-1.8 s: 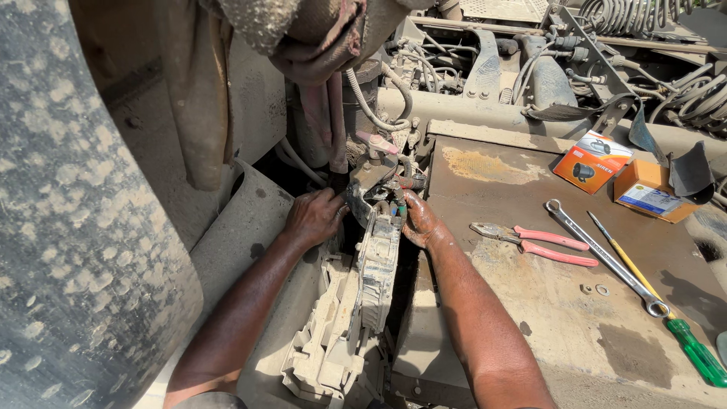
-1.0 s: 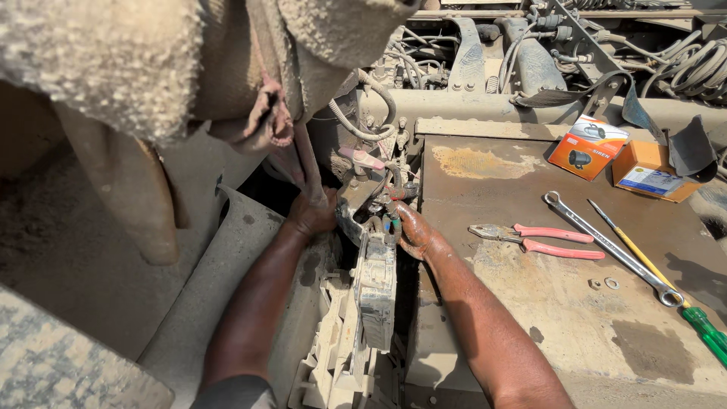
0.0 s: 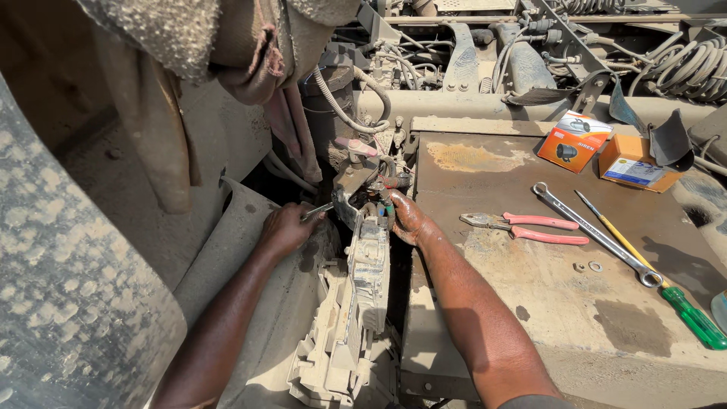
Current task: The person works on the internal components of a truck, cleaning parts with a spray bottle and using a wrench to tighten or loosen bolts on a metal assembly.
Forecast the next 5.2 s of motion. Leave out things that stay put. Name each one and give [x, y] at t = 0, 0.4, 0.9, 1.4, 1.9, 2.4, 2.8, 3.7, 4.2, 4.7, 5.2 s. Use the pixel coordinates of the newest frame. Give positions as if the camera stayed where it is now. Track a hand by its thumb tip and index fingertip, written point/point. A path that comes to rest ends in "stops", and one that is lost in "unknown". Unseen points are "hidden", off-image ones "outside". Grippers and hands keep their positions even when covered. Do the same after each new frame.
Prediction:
left hand: [323, 216]/[314, 214] [326, 216]/[326, 204] [332, 204]/[332, 196] [334, 192]/[337, 178] [330, 211]/[316, 209] [324, 216]/[330, 203] [334, 211]/[333, 201] [326, 203]/[323, 198] [326, 213]/[313, 214] [331, 212]/[328, 202] [331, 211]/[327, 200]

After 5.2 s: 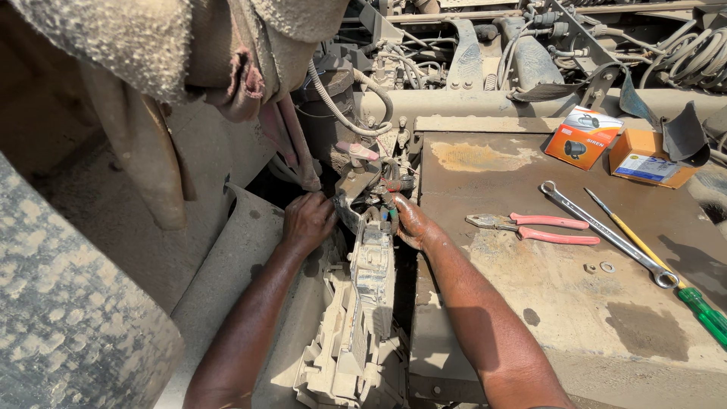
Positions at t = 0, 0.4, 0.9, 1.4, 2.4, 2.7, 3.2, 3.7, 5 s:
small silver wrench: hidden hidden hidden hidden [338, 214] [337, 209] [336, 203] [336, 197] hidden
left hand: [335, 214]/[331, 204] [336, 213]/[331, 203] [335, 210]/[332, 200] [347, 190]/[345, 177] [338, 217]/[331, 206] [342, 215]/[338, 204] [331, 203]/[331, 198] [334, 199]/[329, 197] [339, 211]/[336, 201]

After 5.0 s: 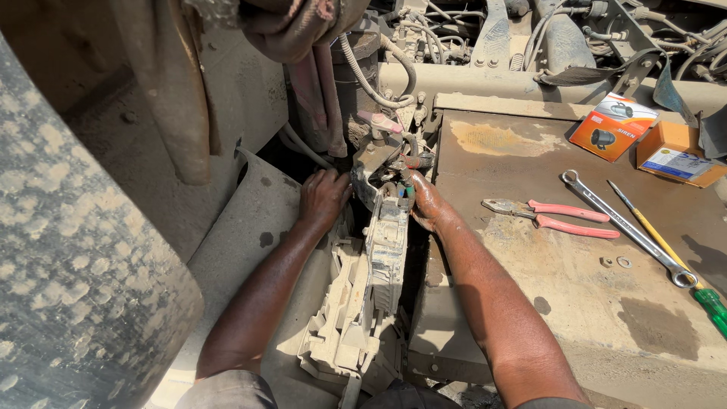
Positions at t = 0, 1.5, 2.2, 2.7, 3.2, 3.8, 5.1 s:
small silver wrench: hidden [346, 186] [345, 188] [340, 184] [334, 180] [332, 192] hidden
left hand: [349, 189]/[347, 178] [345, 199]/[342, 187] [347, 192]/[344, 183] [345, 168]/[350, 160] [341, 186]/[322, 186] [341, 201]/[335, 191] [350, 190]/[346, 181]

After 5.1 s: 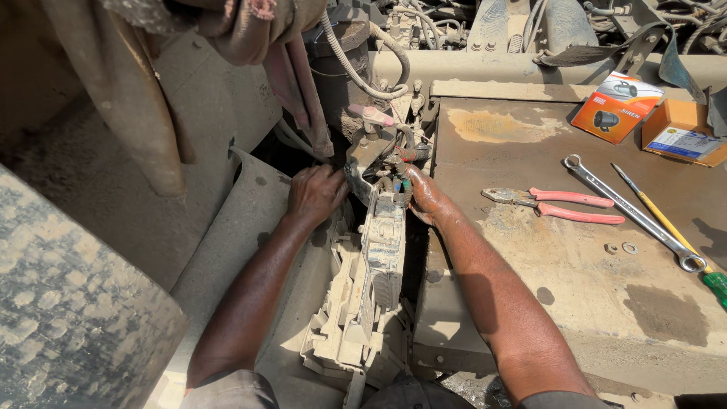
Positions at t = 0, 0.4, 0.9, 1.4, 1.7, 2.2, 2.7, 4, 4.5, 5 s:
left hand: [345, 187]/[340, 178] [345, 181]/[341, 172] [345, 181]/[340, 172] [350, 175]/[344, 167] [341, 182]/[330, 179] [328, 196]/[322, 185] [340, 184]/[336, 173] [331, 186]/[320, 186] [336, 194]/[338, 181] [340, 188]/[339, 180]
right hand: [408, 164]/[391, 170] [397, 161]/[386, 169] [394, 161]/[385, 169] stops

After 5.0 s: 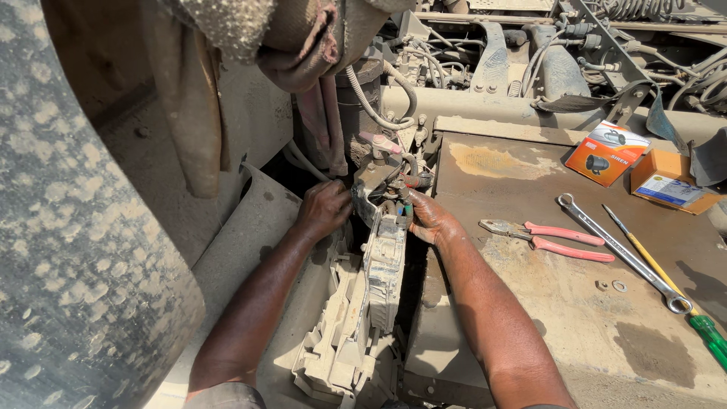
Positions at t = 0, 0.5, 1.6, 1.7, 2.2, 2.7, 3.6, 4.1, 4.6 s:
left hand: [349, 204]/[349, 196] [349, 205]/[349, 192] [345, 198]/[330, 197] [342, 204]/[325, 203] [341, 209]/[340, 198] [347, 205]/[347, 193] [342, 199]/[326, 195] [335, 213]/[337, 204] [344, 201]/[349, 189]

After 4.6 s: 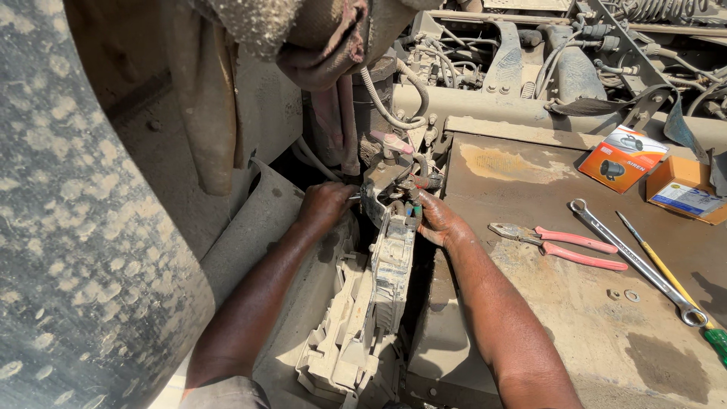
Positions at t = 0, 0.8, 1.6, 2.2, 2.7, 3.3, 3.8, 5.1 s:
left hand: [351, 199]/[356, 187] [356, 193]/[355, 183] [348, 197]/[334, 202] [350, 204]/[355, 192] [351, 192]/[358, 185] [352, 183]/[348, 175] [346, 209]/[341, 200] [355, 205]/[354, 193]

